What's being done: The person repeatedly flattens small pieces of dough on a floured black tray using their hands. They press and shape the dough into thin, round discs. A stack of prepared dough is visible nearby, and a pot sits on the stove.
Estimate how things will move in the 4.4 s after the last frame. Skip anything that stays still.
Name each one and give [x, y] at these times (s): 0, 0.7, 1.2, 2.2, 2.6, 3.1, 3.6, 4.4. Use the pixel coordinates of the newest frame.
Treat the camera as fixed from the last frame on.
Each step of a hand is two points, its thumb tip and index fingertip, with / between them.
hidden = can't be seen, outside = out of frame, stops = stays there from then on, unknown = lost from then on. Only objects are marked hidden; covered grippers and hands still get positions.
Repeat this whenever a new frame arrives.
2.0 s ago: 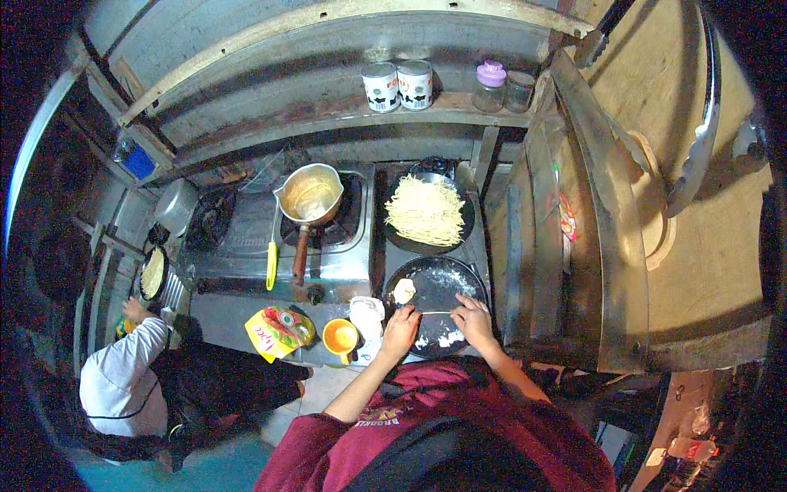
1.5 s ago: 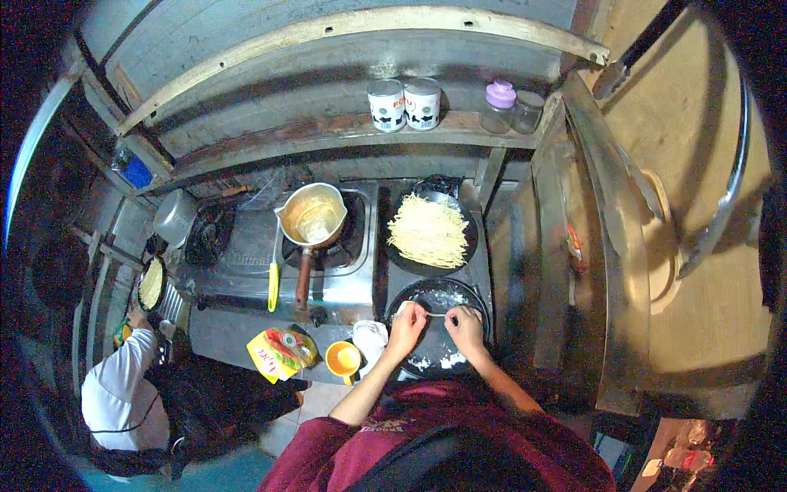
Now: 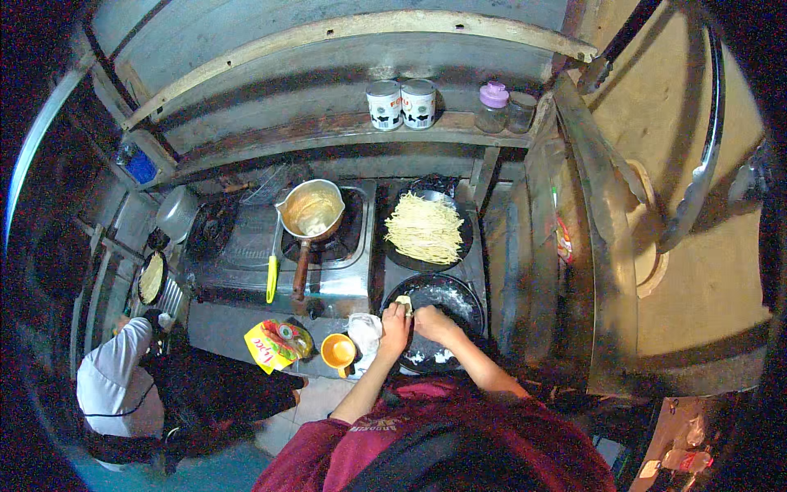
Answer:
thin dough strand: hidden [416, 318] [422, 323] [424, 329] [428, 324] [434, 331] [433, 328] hidden
left hand: [409, 314]/[405, 306] [410, 316]/[409, 310] [419, 327]/[418, 319] [424, 333]/[419, 329] [429, 327]/[425, 323] [432, 333]/[433, 332] [430, 328]/[430, 328] [453, 359]/[435, 322]
right hand: [415, 320]/[418, 321] [418, 325]/[418, 324] [424, 312]/[420, 315] [424, 327]/[426, 324] [431, 325]/[429, 322] [433, 337]/[433, 331] [433, 330]/[438, 328] [436, 349]/[437, 320]

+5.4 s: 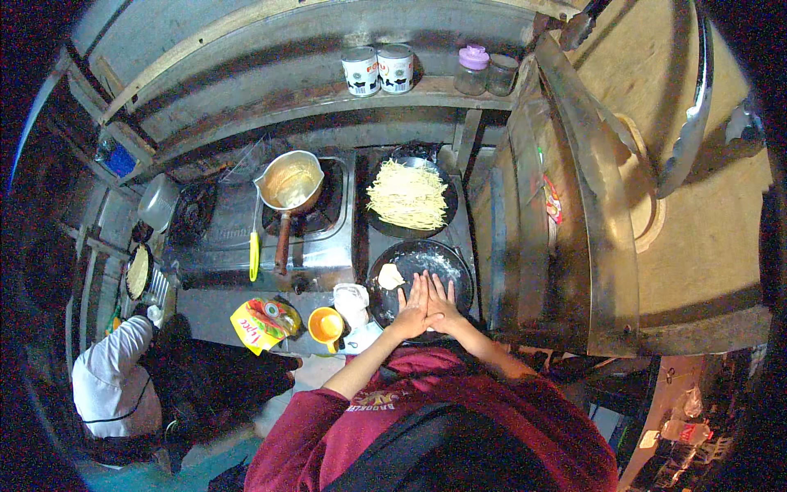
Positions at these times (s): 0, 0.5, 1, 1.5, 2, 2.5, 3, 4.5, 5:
right hand: [418, 311]/[418, 280] [423, 308]/[429, 274] [426, 312]/[433, 277] [431, 296]/[431, 281] [428, 298]/[426, 290] [423, 320]/[424, 290] [411, 312]/[417, 279] [421, 312]/[421, 281] [421, 311]/[421, 277]

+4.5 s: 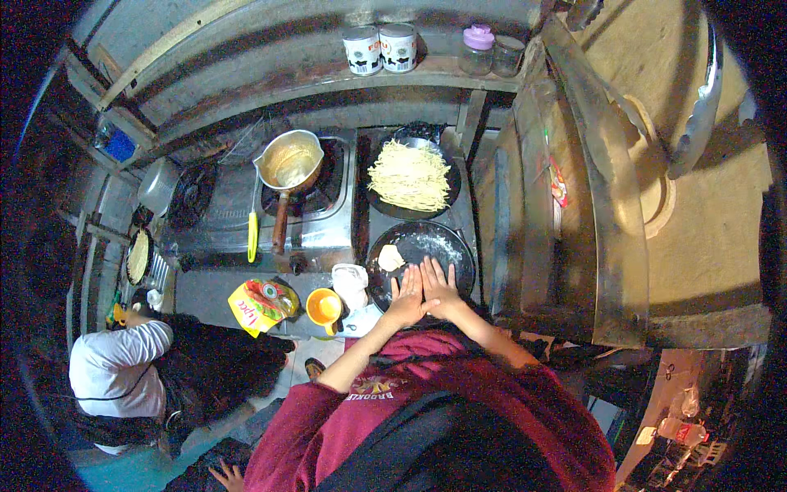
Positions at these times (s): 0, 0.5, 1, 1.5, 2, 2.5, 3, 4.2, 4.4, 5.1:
right hand: [422, 296]/[423, 264] [422, 295]/[423, 259] [421, 292]/[423, 260] [425, 292]/[430, 258] [428, 290]/[426, 261] [429, 295]/[434, 259] [422, 299]/[423, 269] [426, 303]/[434, 262] [427, 310]/[437, 268] [426, 299]/[439, 258]

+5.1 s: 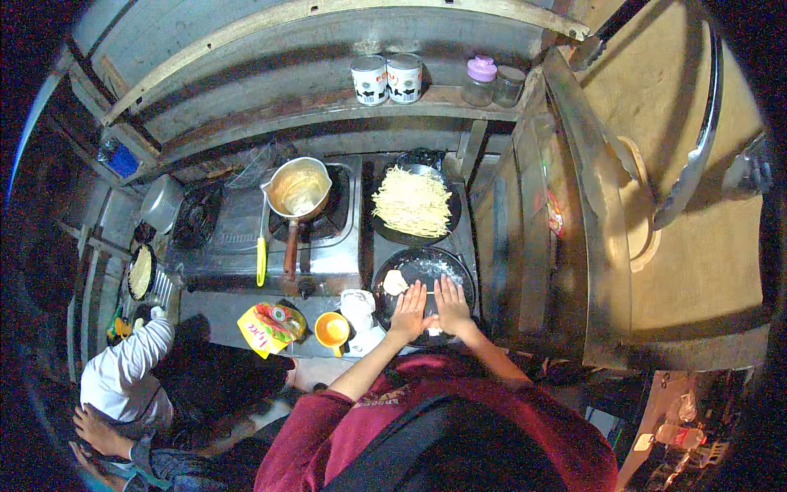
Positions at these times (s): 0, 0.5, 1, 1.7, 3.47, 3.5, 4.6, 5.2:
left hand: [436, 316]/[423, 287] [411, 306]/[411, 297] [406, 307]/[407, 298] [437, 325]/[426, 294] [433, 331]/[413, 296] [432, 333]/[412, 297] [436, 325]/[419, 289] [427, 339]/[411, 301]
right hand: [427, 320]/[439, 281] [442, 301]/[442, 296] [437, 299]/[438, 296] [423, 330]/[433, 294] [429, 331]/[433, 290] [428, 332]/[434, 291] [422, 317]/[434, 278] [429, 335]/[440, 292]

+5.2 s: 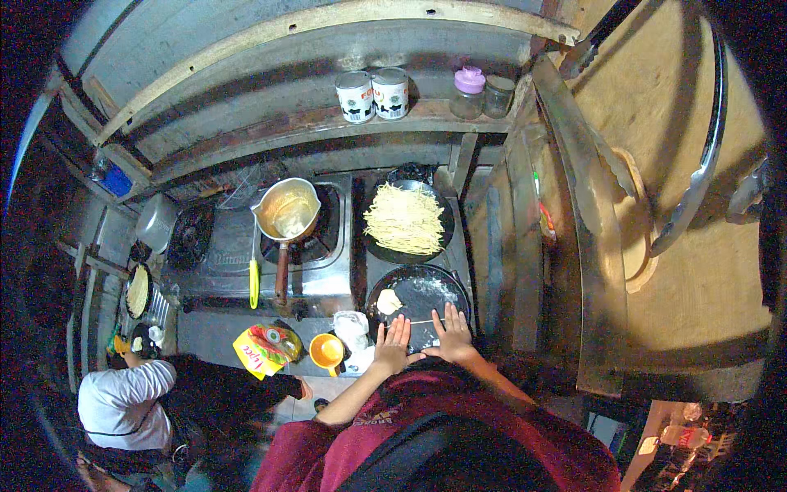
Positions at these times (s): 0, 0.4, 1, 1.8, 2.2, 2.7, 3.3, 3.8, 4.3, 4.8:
thin dough strand: [422, 321] [424, 323] [427, 320] [420, 322] [420, 324] [422, 336] [411, 258] [403, 252] hidden hidden
left hand: [423, 356]/[406, 319] [420, 360]/[404, 323] [435, 356]/[419, 318] [417, 357]/[391, 321] [415, 361]/[389, 325] [389, 348]/[393, 339] [385, 263]/[387, 266] [386, 254]/[385, 246] [398, 310]/[398, 302] [396, 307]/[392, 303]
right hand: [425, 352]/[436, 308] [427, 349]/[445, 306] [422, 349]/[437, 306] [428, 349]/[447, 305] [429, 348]/[451, 304] [445, 342]/[448, 332] [440, 256]/[441, 257] [418, 263]/[421, 261] [403, 308]/[402, 306] [401, 306]/[403, 304]

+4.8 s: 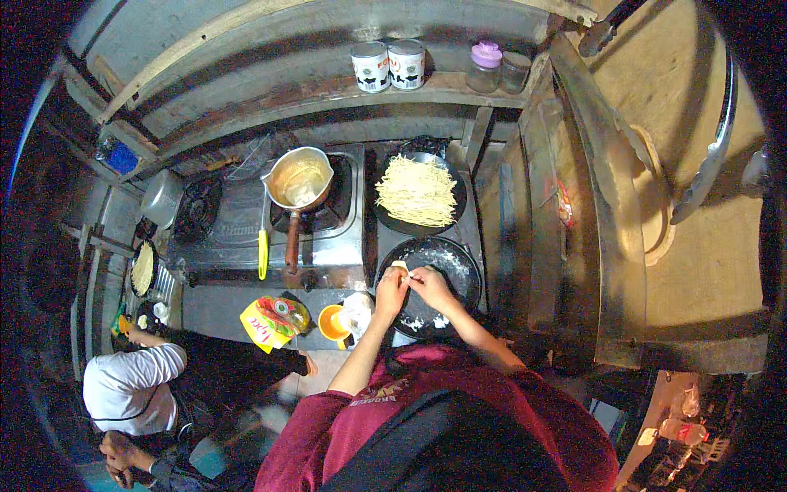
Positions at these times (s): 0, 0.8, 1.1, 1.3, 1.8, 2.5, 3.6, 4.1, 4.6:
pale dough lump: [400, 267] [399, 265] [400, 270] [399, 271] [414, 290] [400, 264] [398, 273] stops
small dough piece: [409, 276] [433, 293] [432, 299] [432, 296] hidden hidden [425, 308] [426, 302] hidden
left hand: [407, 281]/[403, 276] [408, 280]/[410, 271] [402, 280]/[400, 270] [402, 277]/[399, 275] [412, 298]/[408, 300] [391, 280]/[390, 282] [425, 305]/[426, 304] [424, 306]/[422, 300] [454, 316]/[430, 282]
right hand: [411, 280]/[413, 277] [435, 294]/[439, 293] [435, 297]/[436, 293] [433, 298]/[436, 294] [422, 299]/[424, 296] [398, 277]/[399, 273] [429, 307]/[430, 304] [433, 307]/[431, 302] [426, 306]/[430, 278]

